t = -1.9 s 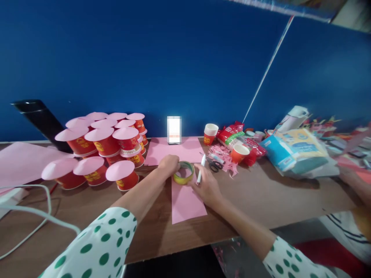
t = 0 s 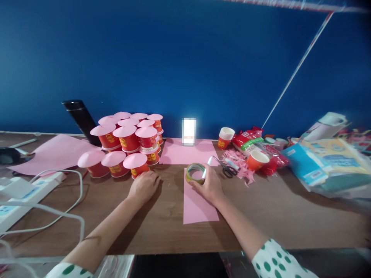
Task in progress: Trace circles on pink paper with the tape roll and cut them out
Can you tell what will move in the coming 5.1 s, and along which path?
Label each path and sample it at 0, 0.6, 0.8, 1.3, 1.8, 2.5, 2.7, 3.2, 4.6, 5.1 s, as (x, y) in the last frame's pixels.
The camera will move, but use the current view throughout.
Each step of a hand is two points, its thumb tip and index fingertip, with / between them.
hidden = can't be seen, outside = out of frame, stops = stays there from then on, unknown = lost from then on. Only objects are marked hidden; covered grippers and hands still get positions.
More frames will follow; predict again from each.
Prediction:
yellow-green tape roll: (195, 173) (196, 173) (196, 173) (204, 166) (205, 202) (198, 198) (199, 197) (200, 197) hidden hidden
white pen: (207, 168) (207, 166) (208, 166) (217, 167) (221, 195) (213, 191) (215, 189) (232, 206) (215, 181) (215, 182)
left hand: (160, 177)/(157, 181) (185, 171)/(184, 162) (181, 172)/(182, 164) (181, 174)/(182, 164) (183, 171)/(182, 162) (186, 172)/(184, 164) (185, 170)/(185, 165) (187, 169)/(187, 166) unknown
right hand: (192, 181)/(201, 165) (193, 181)/(201, 164) (191, 180)/(200, 164) (205, 169)/(213, 159) (201, 218)/(214, 188) (195, 212)/(206, 185) (196, 213)/(211, 183) (226, 214)/(223, 200) (211, 188)/(208, 181) (213, 189)/(208, 182)

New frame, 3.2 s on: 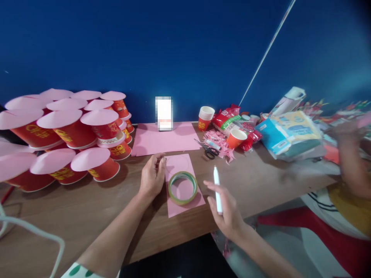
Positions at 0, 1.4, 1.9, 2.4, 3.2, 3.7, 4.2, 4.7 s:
white pen: (217, 190) (198, 166) (198, 167) (198, 165) (197, 165) (197, 165) (198, 165) (202, 157)
right hand: (212, 199)/(208, 186) (194, 174)/(191, 168) (196, 175)/(190, 168) (194, 174)/(190, 167) (194, 176)/(192, 168) (194, 176)/(192, 168) (194, 175)/(191, 168) (200, 165)/(195, 158)

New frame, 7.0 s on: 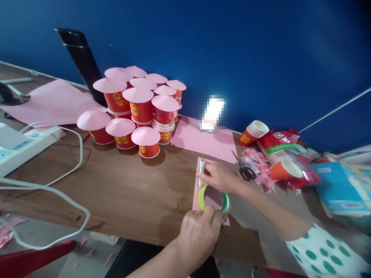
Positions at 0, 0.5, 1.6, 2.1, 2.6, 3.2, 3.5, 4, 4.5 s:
yellow-green tape roll: (213, 199) (214, 199) (218, 198) (220, 200) (227, 207) (226, 214) (225, 213) (226, 213) (228, 217)
white pen: (201, 173) (215, 171) (253, 219) (263, 244) (203, 265) (190, 234) (191, 231) (189, 228) (185, 223)
left hand: (216, 219)/(217, 219) (218, 219)/(217, 219) (222, 218)/(218, 213) (225, 219)/(216, 218) (228, 223)/(220, 220) (230, 227)/(220, 220) (230, 228)/(221, 220) (229, 227)/(221, 220) (228, 228)/(222, 226)
right hand: (198, 173)/(204, 178) (213, 169)/(213, 172) (251, 218)/(247, 220) (260, 243)/(253, 239) outside/(196, 259) (189, 234)/(191, 218) (192, 231)/(193, 219) (193, 227)/(192, 217) (189, 223)/(187, 215)

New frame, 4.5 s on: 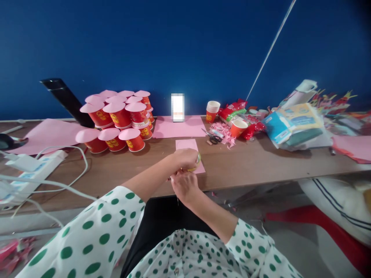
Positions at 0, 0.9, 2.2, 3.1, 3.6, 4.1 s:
yellow-green tape roll: (193, 161) (194, 159) (195, 158) (185, 155) (230, 151) (243, 144)
white pen: (171, 178) (190, 181) (228, 159) (225, 156) (242, 154) (246, 139)
small pink paper sheet with traced circles: (188, 150) (188, 150) (188, 150) (188, 150) (191, 157) (190, 160)
left hand: (194, 166)/(192, 168) (194, 165)/(191, 168) (195, 160)/(190, 164) (178, 167)/(183, 165) (192, 153)/(195, 145) (179, 142)/(178, 137)
right hand: (173, 177)/(172, 174) (189, 183)/(187, 179) (231, 156)/(226, 156) (217, 163)/(215, 158) (234, 162)/(234, 158) (242, 150)/(237, 143)

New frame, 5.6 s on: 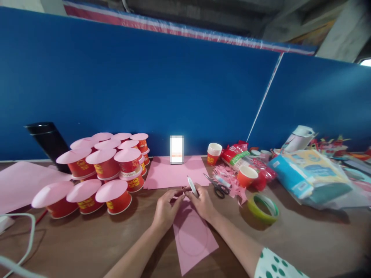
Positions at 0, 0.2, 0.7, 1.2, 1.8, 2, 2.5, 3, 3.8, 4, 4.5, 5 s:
white pen: (192, 186) (193, 188) (191, 186) (189, 187) (186, 190) (185, 191) (186, 192) (222, 173) hidden hidden hidden hidden
small pink paper sheet with traced circles: (192, 229) (192, 229) (192, 229) (192, 229) (192, 229) (192, 229) (192, 229) (192, 229) (191, 227) (191, 225) (192, 222) (192, 221)
black-handled scissors: (217, 187) (217, 187) (217, 187) (217, 187) (217, 187) (217, 187) (217, 187) (217, 187) (216, 186) (215, 185) (208, 183) (211, 178)
left hand: (183, 196)/(184, 192) (184, 196)/(184, 192) (179, 193)/(177, 190) (171, 188)/(171, 185) (174, 190)/(175, 188) (175, 192)/(177, 190) (178, 192)/(181, 194) (179, 195)/(180, 189) (177, 202)/(173, 196) (176, 201)/(172, 195) (175, 202)/(171, 193) (175, 202)/(172, 191)
right hand: (187, 191)/(185, 190) (186, 193)/(183, 191) (194, 190)/(190, 191) (194, 191)/(191, 187) (192, 193)/(188, 189) (191, 194)/(186, 189) (191, 195)/(185, 192) (228, 180)/(223, 171) (220, 189)/(218, 186) (221, 186)/(217, 185) (216, 186)/(208, 182) (212, 180)/(209, 174)

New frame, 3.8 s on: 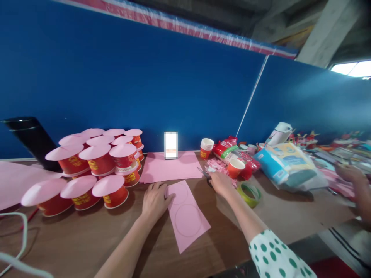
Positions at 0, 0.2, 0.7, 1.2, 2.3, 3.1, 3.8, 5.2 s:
small pink paper sheet with traced circles: (186, 213) (186, 211) (187, 209) (187, 208) (188, 203) (187, 210) (189, 211) (190, 214)
black-handled scissors: (208, 177) (208, 176) (201, 174) (203, 170) (201, 174) stops
left hand: (173, 193)/(168, 188) (171, 192)/(168, 187) (171, 193)/(166, 186) (171, 193)/(168, 184) (175, 194)/(169, 181) (174, 192)/(172, 181) (176, 195)/(172, 185) (177, 193)/(174, 182)
right hand: (212, 179)/(210, 177) (212, 177)/(209, 176) (208, 177)/(201, 174) (205, 172)/(201, 167) (189, 181)/(189, 185) (188, 179)/(187, 179) (188, 177)/(186, 177) (185, 187)/(182, 176)

